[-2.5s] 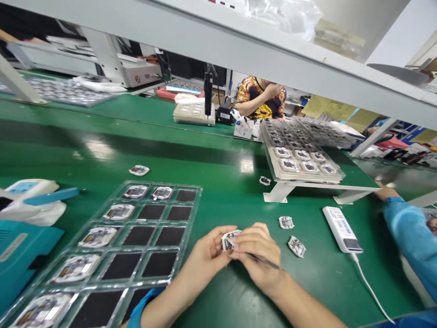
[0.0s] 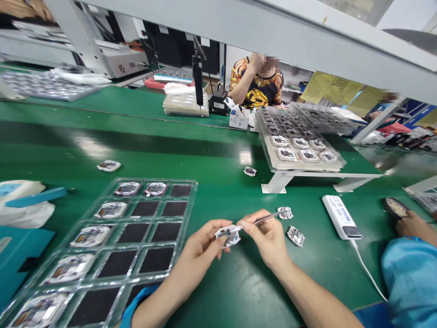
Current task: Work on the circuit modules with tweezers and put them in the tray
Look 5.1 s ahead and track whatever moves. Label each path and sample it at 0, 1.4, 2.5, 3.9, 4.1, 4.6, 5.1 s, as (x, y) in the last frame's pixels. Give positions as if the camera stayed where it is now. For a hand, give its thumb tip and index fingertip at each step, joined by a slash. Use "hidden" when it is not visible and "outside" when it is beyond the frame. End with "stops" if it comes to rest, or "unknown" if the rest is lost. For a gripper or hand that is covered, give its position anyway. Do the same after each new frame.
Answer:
metal tweezers: (258, 220) (258, 221) (260, 221) (250, 239) (249, 237) (248, 234) (262, 223)
white circuit module: (229, 235) (228, 240) (229, 239) (146, 208) (147, 206) (142, 204) (142, 204)
white circuit module: (250, 171) (250, 171) (250, 171) (250, 171) (250, 171) (250, 171) (232, 187)
left hand: (231, 234)/(233, 227) (228, 228)/(233, 232) (229, 241)/(236, 232) (157, 206)/(155, 193) (154, 207)/(154, 192) (214, 174)/(210, 164) (234, 192)/(229, 183)
right hand: (241, 223)/(246, 224) (236, 227)/(240, 229) (238, 225)/(242, 227) (232, 239)/(233, 242) (232, 240)/(233, 243) (233, 234)/(235, 236) (247, 221)/(248, 222)

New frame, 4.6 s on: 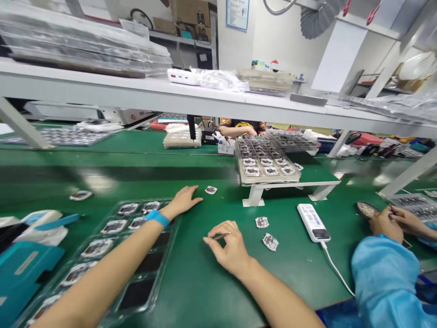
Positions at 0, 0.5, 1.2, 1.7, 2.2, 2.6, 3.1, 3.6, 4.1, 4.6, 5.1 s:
metal tweezers: (218, 237) (229, 227) (226, 226) (222, 227) (226, 225) (225, 231) (226, 228) stops
white circuit module: (211, 190) (207, 201) (190, 225) (184, 228) (186, 232) (181, 230) (185, 229) (191, 230) stops
left hand: (201, 195)/(199, 186) (215, 207)/(212, 200) (204, 240)/(210, 224) (204, 236)/(210, 227) (204, 241)/(212, 231) (203, 234)/(211, 232) (204, 235)/(210, 233) (207, 239)/(213, 235) (206, 243)/(213, 237) stops
right hand: (206, 237)/(208, 239) (217, 226)/(218, 227) (211, 229)/(215, 230) (213, 228)/(216, 229) (215, 226)/(219, 229) (208, 234)/(211, 236) (209, 233)/(212, 233) (212, 227)/(217, 229) stops

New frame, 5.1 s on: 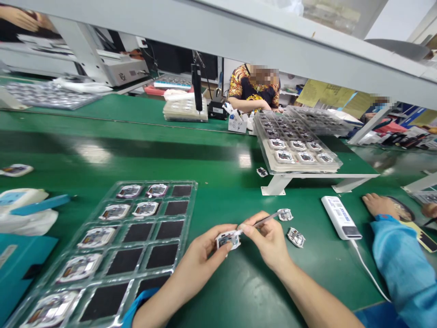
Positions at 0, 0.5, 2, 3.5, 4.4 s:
left hand: (235, 243)/(238, 231) (231, 231)/(232, 231) (228, 238)/(237, 234) (230, 242)/(234, 236) (229, 230)/(232, 232)

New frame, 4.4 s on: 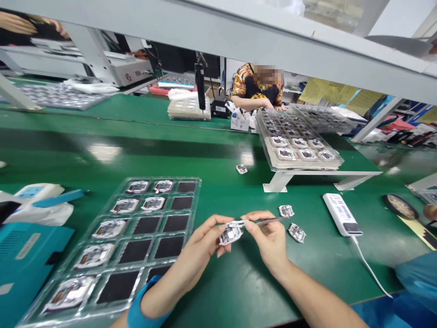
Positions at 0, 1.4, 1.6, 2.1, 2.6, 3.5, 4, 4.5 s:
metal tweezers: (261, 220) (263, 229) (260, 229) (256, 224) (254, 229) (258, 229) (249, 227) (258, 247)
white circuit module: (231, 232) (229, 237) (225, 236) (221, 236) (223, 233) (218, 227) (217, 230) (217, 233)
left hand: (231, 222)/(234, 225) (233, 225)/(234, 235) (232, 225)/(233, 234) (233, 225)/(231, 234) (236, 224)/(234, 232) (231, 224)/(231, 228) unknown
right hand: (245, 222)/(247, 220) (243, 229)/(245, 231) (241, 231)/(242, 232) (238, 230)/(242, 228) (237, 231)/(239, 232) (236, 229)/(235, 232) (225, 220)/(229, 220) (237, 247)/(238, 246)

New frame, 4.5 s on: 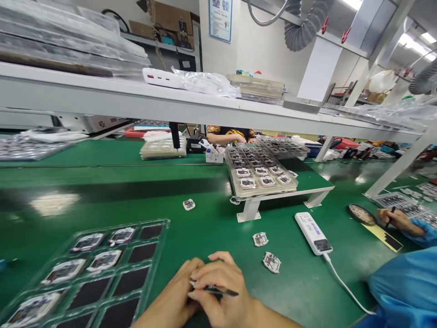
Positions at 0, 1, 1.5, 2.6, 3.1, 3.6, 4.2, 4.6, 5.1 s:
metal tweezers: (216, 290) (212, 295) (228, 260) (213, 291) (221, 257) (219, 258) (225, 253) stops
white circuit module: (194, 286) (188, 196) stops
white circuit module: (189, 204) (186, 204) (190, 246) (154, 292) (163, 280) (163, 281) (169, 276) (170, 277) (173, 276)
left hand: (207, 292)/(209, 291) (195, 201)/(185, 203) (203, 248)/(197, 238) (201, 294)/(201, 278) (194, 272)/(203, 268) (195, 270)/(205, 266) (200, 281)/(204, 266) stops
right hand: (192, 296)/(193, 294) (188, 296)/(193, 298) (210, 263)/(213, 260) (185, 297)/(186, 300) (203, 261)/(209, 264) (208, 260)/(210, 261) (209, 254)/(214, 257) (204, 261)/(210, 263) (206, 261)/(212, 261)

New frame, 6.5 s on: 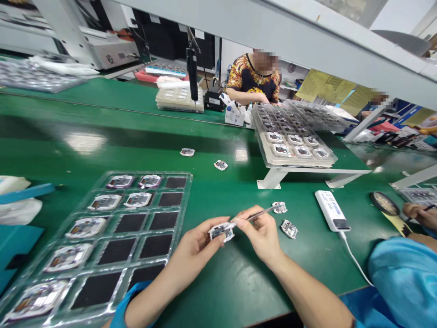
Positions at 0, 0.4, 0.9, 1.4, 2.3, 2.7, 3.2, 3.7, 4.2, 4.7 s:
metal tweezers: (254, 216) (253, 217) (253, 218) (254, 219) (254, 223) (278, 199) (300, 188) (303, 190) (255, 216) (253, 214)
left hand: (229, 236)/(229, 220) (227, 225)/(228, 222) (226, 227)/(227, 220) (227, 228)/(227, 221) (227, 229)/(227, 221) (225, 228)/(225, 220) (223, 228)/(224, 220) (223, 228)/(224, 219) (218, 219)/(228, 217) (223, 224)/(229, 223)
right hand: (236, 220)/(239, 220) (233, 219)/(236, 221) (237, 218)/(239, 219) (237, 221)/(238, 221) (234, 224)/(236, 225) (269, 194)/(271, 197) (295, 179)/(294, 181) (303, 180)/(299, 183) (233, 222)/(235, 221) (233, 219)/(236, 222)

